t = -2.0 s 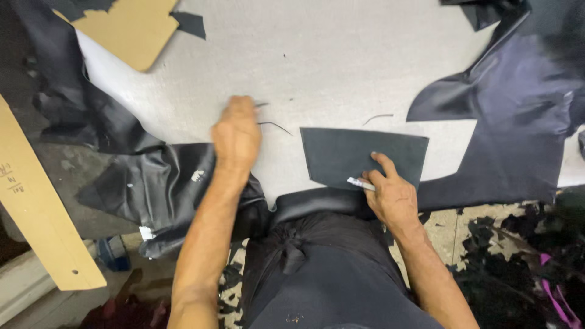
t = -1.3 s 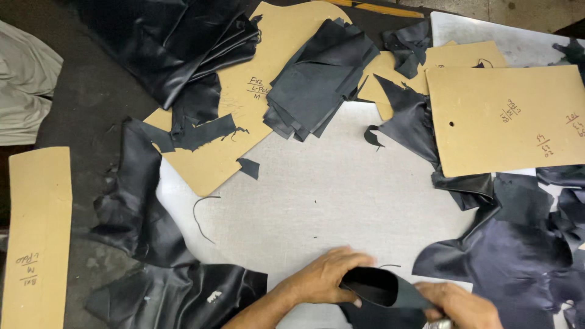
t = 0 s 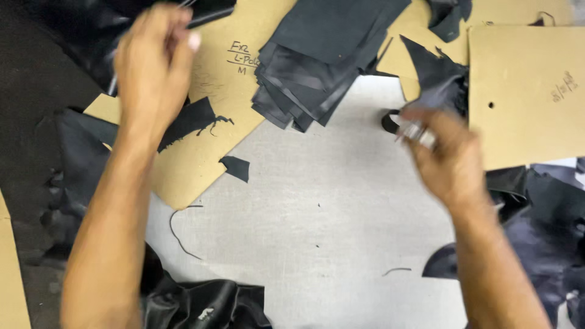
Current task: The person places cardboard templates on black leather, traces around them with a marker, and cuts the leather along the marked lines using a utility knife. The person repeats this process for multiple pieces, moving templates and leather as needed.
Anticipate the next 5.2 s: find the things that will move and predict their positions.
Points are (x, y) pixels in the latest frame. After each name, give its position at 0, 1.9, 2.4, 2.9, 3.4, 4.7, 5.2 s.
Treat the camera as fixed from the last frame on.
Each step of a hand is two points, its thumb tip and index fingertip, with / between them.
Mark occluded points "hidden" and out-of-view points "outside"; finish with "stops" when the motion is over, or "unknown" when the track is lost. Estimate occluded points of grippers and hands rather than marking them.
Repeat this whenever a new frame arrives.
metal utility knife: (416, 133) (475, 232) (491, 238) (557, 271) (519, 258) (439, 264) (436, 244)
large black leather hide: (210, 306) (370, 318) (368, 311) (388, 301) (356, 260) (373, 295) (373, 295)
notched cardboard template marked Bx1: (407, 41) (407, 41) (407, 41) (407, 41) (407, 41) (433, 31) hidden
left hand: (196, 42)/(187, 31) (207, 257)/(183, 254) (169, 256)/(161, 265) (241, 287)/(230, 273) (407, 299)/(405, 257) (418, 32)/outside unknown
right hand: (420, 135)/(418, 114) (458, 229)/(467, 225) (474, 240)/(478, 235) (532, 271)/(544, 273) (500, 249)/(511, 253) (443, 253)/(448, 259) (439, 237)/(444, 242)

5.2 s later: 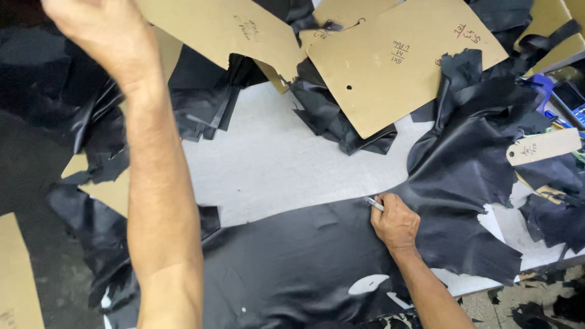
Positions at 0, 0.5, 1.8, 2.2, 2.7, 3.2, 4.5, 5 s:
metal utility knife: (376, 204) (389, 200) (402, 245) (411, 247) (415, 257) (411, 260) (424, 229) (433, 229)
large black leather hide: (306, 256) (306, 256) (306, 256) (306, 256) (321, 292) (322, 294) outside (279, 314)
right hand: (376, 197)/(383, 200) (379, 202)/(384, 200) (406, 245)/(403, 234) (409, 242)/(408, 237) (410, 247)/(409, 237) (406, 252)/(406, 241) (410, 228)/(419, 217) unknown

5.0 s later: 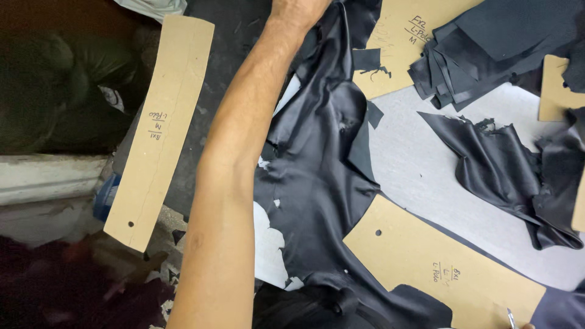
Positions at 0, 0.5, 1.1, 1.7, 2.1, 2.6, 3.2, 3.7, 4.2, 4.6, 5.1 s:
metal utility knife: (508, 323) (510, 327) (512, 319) (497, 316) (492, 309) (493, 311) (485, 324) outside outside (479, 327) (470, 308)
large black leather hide: (414, 319) (409, 303) (412, 324) outside (418, 311) stops
notched cardboard template marked Bx1: (443, 270) (443, 270) (443, 270) (443, 270) (443, 270) (443, 270) (451, 273) (457, 276) stops
curved cardboard template marked Bx2: (559, 90) (559, 90) (559, 90) (559, 90) (559, 90) (559, 90) (559, 90) outside outside (512, 105) (416, 212)

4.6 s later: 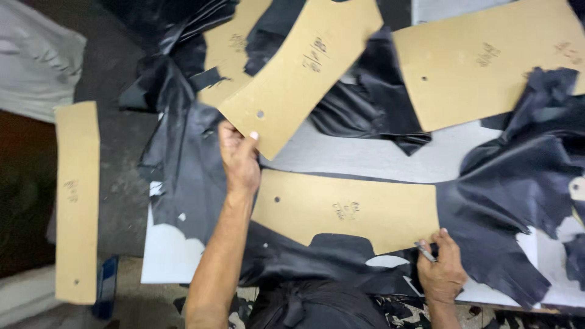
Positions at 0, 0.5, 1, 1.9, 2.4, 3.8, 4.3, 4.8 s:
metal utility knife: (426, 252) (401, 237) (373, 220) (401, 200) (372, 259) (230, 281) (289, 261) (278, 268)
large black leather hide: (338, 254) (338, 254) (301, 267) (288, 265) (311, 259) (346, 253) stops
curved cardboard template marked Bx2: (306, 64) (313, 177) (321, 145) (313, 175) (270, 172) (215, 182) (220, 184) (219, 188)
left hand: (256, 133)/(244, 118) (276, 249)/(279, 230) (162, 173)/(132, 165) (171, 127)/(156, 118) (152, 134)/(141, 125) (211, 195)/(196, 168) (217, 203)/(194, 166) (217, 203)/(193, 165)
right hand: (426, 241)/(438, 238) (337, 249)/(334, 230) (346, 224)/(347, 209) (379, 206)/(378, 198) (350, 234)/(349, 230) (239, 274)/(228, 264) (286, 261)/(280, 250) (289, 255)/(272, 247)

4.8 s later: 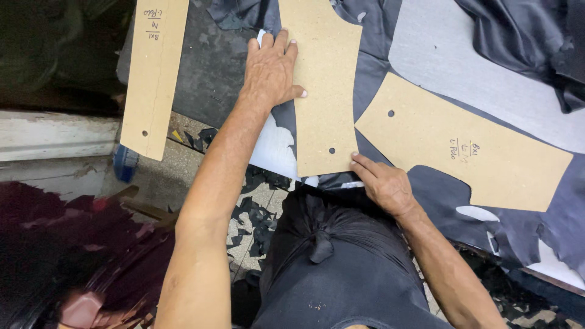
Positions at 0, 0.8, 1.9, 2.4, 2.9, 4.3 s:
metal utility knife: (353, 185) (355, 191) (491, 201) (490, 196) (534, 219) (523, 218)
notched cardboard template marked Bx1: (464, 148) (464, 148) (497, 157) (477, 152) (493, 153) (474, 151)
curved cardboard template marked Bx2: (323, 78) (328, 76) (314, 62) (319, 70) (326, 64) (326, 64)
left hand: (305, 97)/(292, 40) (304, 96)/(291, 40) (293, 93)/(291, 39) (296, 91)/(297, 31) (352, 139)/(360, 111) (350, 130)/(359, 107)
right hand: (367, 176)/(354, 162) (370, 190)/(357, 171) (483, 199)/(507, 187) (479, 195)/(499, 182) (526, 214)/(541, 204) (516, 208)/(530, 201)

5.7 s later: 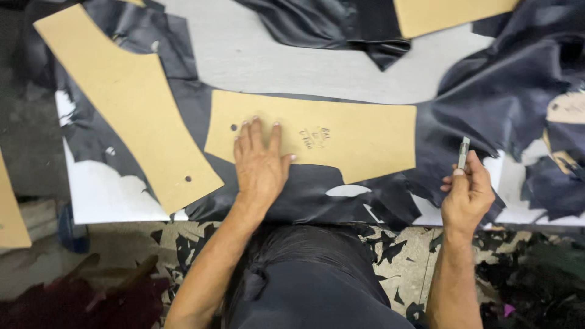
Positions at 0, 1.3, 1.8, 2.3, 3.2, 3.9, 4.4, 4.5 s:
metal utility knife: (463, 154) (237, 119) (244, 46) (260, 99) (411, 123) (418, 185) (223, 157) (223, 155)
left hand: (293, 157)/(273, 124) (318, 162)/(302, 140) (316, 162)/(294, 129) (307, 161)/(266, 120) (388, 173)/(399, 124) (318, 141)/(332, 129) (229, 128)/(272, 105) (232, 128)/(272, 105)
right hand: (458, 169)/(467, 151) (245, 137)/(226, 137) (247, 70)/(232, 68) (285, 112)/(268, 94) (410, 130)/(412, 125) (420, 195)/(421, 187) (236, 169)/(229, 158) (235, 169)/(228, 156)

